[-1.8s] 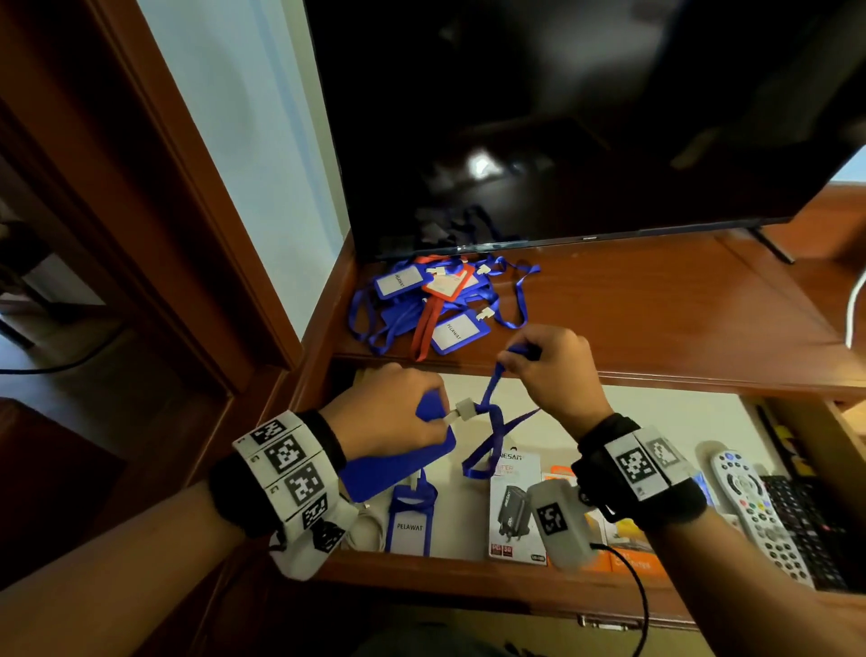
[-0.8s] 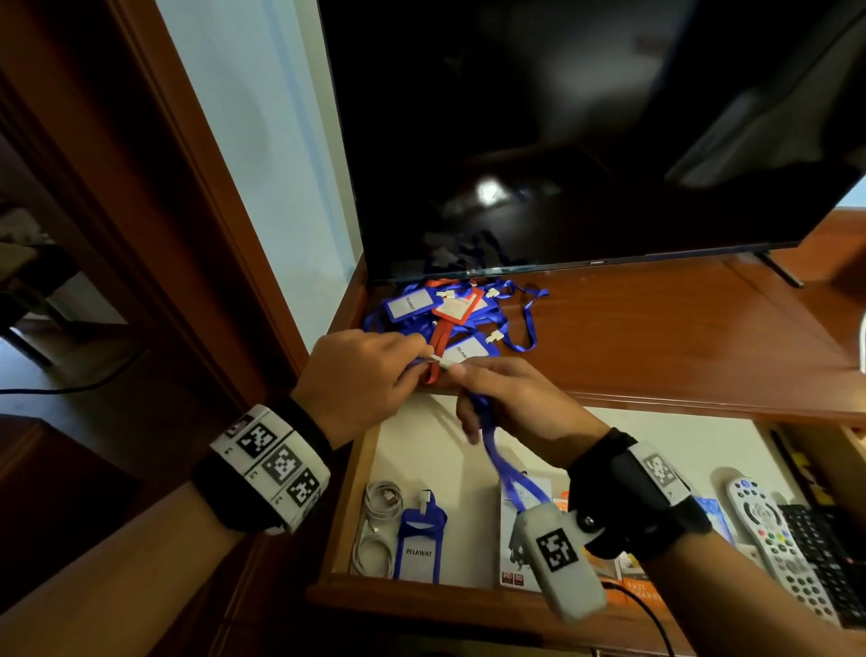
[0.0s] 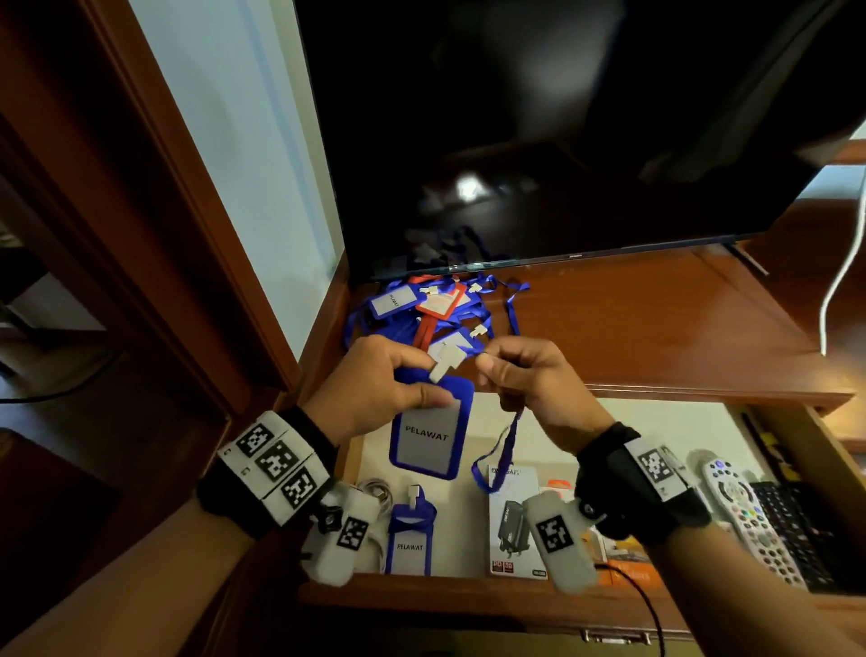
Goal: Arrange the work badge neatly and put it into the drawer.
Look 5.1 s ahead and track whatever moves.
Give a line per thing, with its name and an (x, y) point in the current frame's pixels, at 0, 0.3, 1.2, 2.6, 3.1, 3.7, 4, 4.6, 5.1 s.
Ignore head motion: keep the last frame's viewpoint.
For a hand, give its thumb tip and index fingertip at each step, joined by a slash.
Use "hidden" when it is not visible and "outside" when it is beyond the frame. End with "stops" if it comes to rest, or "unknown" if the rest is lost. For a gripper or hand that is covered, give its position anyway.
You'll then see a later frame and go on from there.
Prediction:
blue badge with lanyard: (432, 429) (452, 402) (481, 446) (497, 417) (467, 408) (528, 417) (557, 408) (446, 506) (457, 527)
left hand: (452, 394)/(449, 382) (444, 360)/(443, 351) (443, 450)/(453, 433) (455, 394)/(462, 395) (439, 403)/(425, 409) (474, 408)/(485, 389) (497, 402)/(501, 386) (451, 485)/(439, 485) (466, 514)/(457, 502)
right hand: (474, 356)/(482, 384) (484, 377)/(478, 394) (474, 427)/(479, 438) (469, 430)/(489, 447) (450, 433)/(467, 462) (499, 446)/(501, 440) (515, 425)/(518, 457) (500, 379)/(498, 381) (454, 404)/(449, 349)

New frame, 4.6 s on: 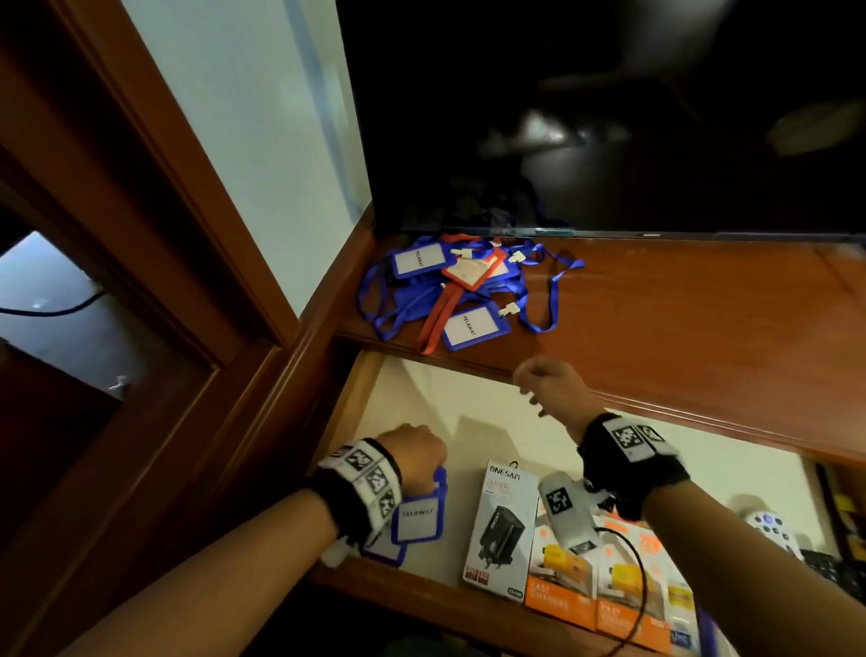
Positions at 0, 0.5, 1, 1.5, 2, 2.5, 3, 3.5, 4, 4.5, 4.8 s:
blue badge with lanyard: (419, 512) (436, 528) (438, 539) stops
blue badge with lanyard: (474, 325) (469, 323) (506, 354) (533, 330) (518, 387) (466, 407) (418, 414) (430, 538) (471, 415) (471, 489) (478, 535)
left hand: (436, 482)/(424, 479) (452, 509)/(446, 494) (460, 512)/(448, 485) (464, 325)/(482, 367) (528, 367)/(539, 328) (489, 380)/(520, 338) (416, 384)/(415, 335) (405, 521)/(412, 488) (432, 422)/(434, 413) (450, 471)/(435, 463) (441, 500)/(452, 488)
right hand: (517, 377)/(514, 379) (462, 390)/(469, 327) (523, 384)/(511, 359) (551, 343)/(539, 319) (595, 382)/(578, 333) (570, 354)/(583, 395) (418, 404)/(417, 394) (429, 516)/(428, 508) (524, 452)/(483, 496) (475, 462)/(481, 494) (491, 470)/(501, 511)

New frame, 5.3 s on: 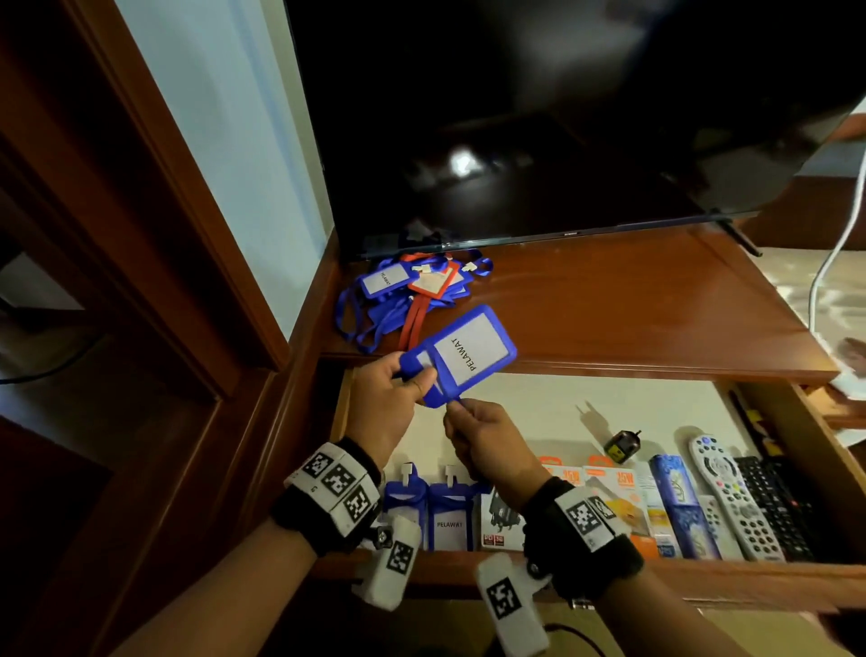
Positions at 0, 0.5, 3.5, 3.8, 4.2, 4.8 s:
blue badge with lanyard: (460, 355) (459, 482) (403, 511) (414, 500) stops
red badge with lanyard: (433, 280) (433, 280) (489, 240) (529, 242) (527, 281) (536, 233)
left hand: (431, 370)/(434, 366) (436, 462)/(431, 454) (412, 478)/(414, 455) (452, 410)/(444, 410) (511, 251)/(526, 283) (560, 215)/(585, 185)
right hand: (446, 402)/(450, 436) (462, 431)/(486, 459) (497, 243)/(490, 245) (533, 261)/(532, 253) (529, 300)/(526, 293) (556, 247)/(559, 180)

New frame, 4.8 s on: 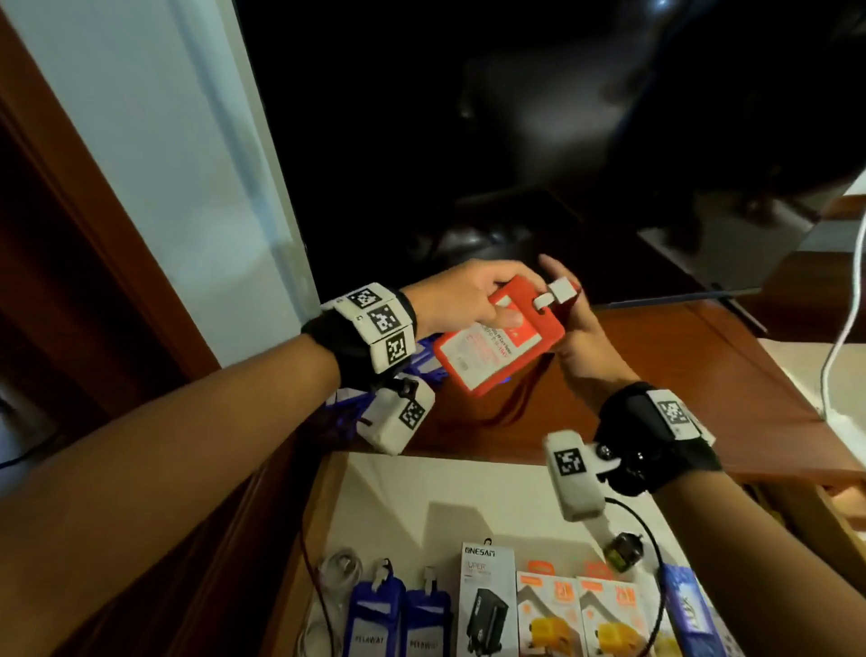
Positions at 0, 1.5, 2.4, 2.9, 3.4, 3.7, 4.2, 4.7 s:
red badge with lanyard: (498, 337) (472, 580) (434, 554) (446, 541) (412, 523) (428, 594) (482, 584) (497, 513)
left hand: (521, 321)/(545, 293) (454, 558)/(457, 537) (431, 528)/(435, 518) (418, 524)/(427, 506) (396, 511)/(394, 497) (422, 553)/(424, 542) (451, 544)/(455, 536) (451, 516)/(461, 501)
right hand: (525, 347)/(526, 281) (486, 545)/(478, 546) (459, 500)/(465, 530) (471, 538)/(464, 567) (423, 568)/(421, 607) (446, 551)/(463, 589) (489, 573)/(464, 556) (479, 504)/(477, 532)

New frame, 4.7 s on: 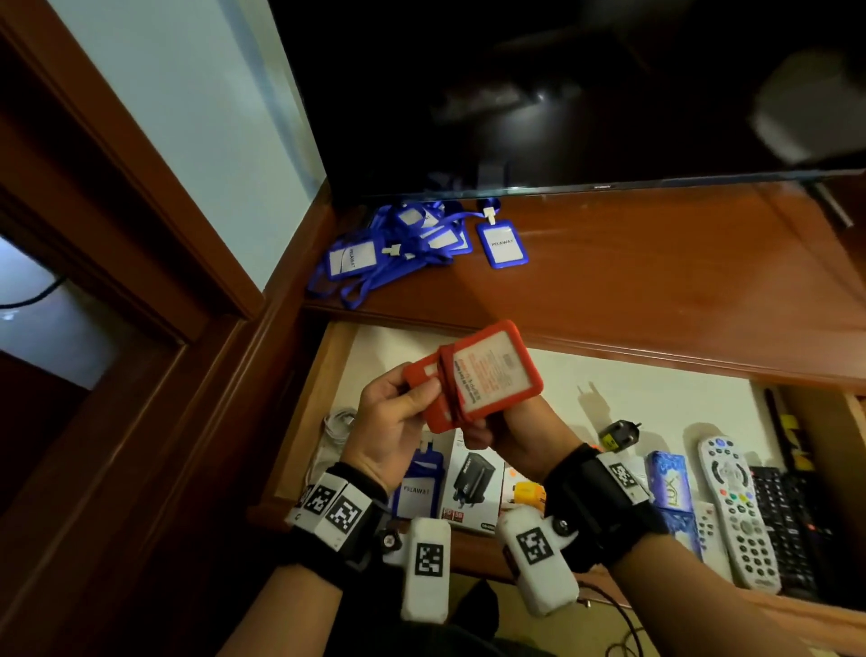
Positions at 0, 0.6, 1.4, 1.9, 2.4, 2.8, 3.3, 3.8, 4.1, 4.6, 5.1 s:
red badge with lanyard: (475, 375) (399, 436) (410, 484) stops
blue badge with lanyard: (502, 245) (502, 245) (527, 274) (560, 315) (511, 378) (490, 434) (437, 396) (456, 354) (461, 393) (424, 255) (415, 315)
left hand: (436, 381)/(450, 370) (394, 419)/(394, 418) (435, 461)/(427, 449) (451, 431)/(443, 416) (519, 345)/(517, 338) (508, 408)/(522, 382) (446, 369)/(453, 342) (436, 334)/(420, 299) (420, 393)/(436, 366) (382, 282)/(388, 276) (395, 319)/(385, 314)
right hand: (470, 374)/(463, 399) (526, 288)/(519, 284) (511, 292)/(534, 284) (535, 333)/(579, 315) (501, 394)/(521, 368) (537, 342)/(507, 338) (476, 327)/(490, 359) (451, 360)/(447, 359) (456, 391)/(471, 401) (439, 351)/(454, 358) (416, 309)/(419, 316)

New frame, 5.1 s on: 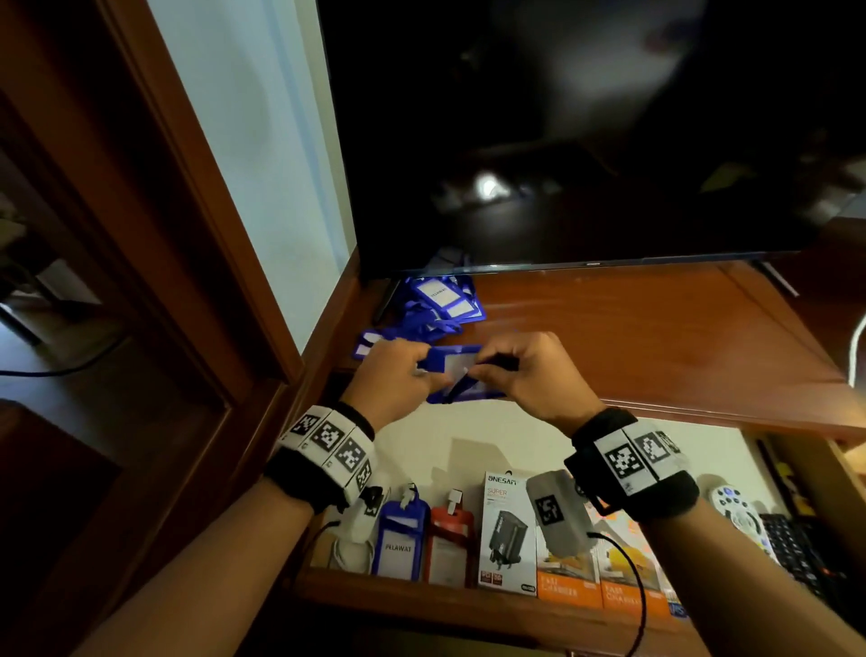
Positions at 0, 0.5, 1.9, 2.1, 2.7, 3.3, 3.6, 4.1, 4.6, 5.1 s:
blue badge with lanyard: (463, 374) (487, 400) (492, 414) (513, 383) (517, 380) (403, 525) (403, 543) stops
blue badge with lanyard: (369, 345) (369, 345) (369, 345) (369, 345) (369, 345) (369, 345) (394, 454) (396, 460) (435, 453) (469, 374)
left hand: (448, 377)/(437, 373) (454, 386)/(465, 377) (451, 398)/(466, 381) (475, 381)/(483, 361) (478, 387)/(487, 368) (406, 496)/(397, 490) (414, 513)/(403, 508) (405, 511)/(405, 504) (410, 513)/(407, 496) (422, 510)/(417, 474)
right hand: (474, 367)/(476, 373) (487, 351)/(501, 353) (485, 391)/(474, 396) (499, 398)/(484, 408) (501, 414)/(510, 443) (449, 443)/(451, 450) (414, 461)/(416, 442) (415, 473)/(428, 448) (447, 441)/(449, 441) (508, 367)/(512, 373)

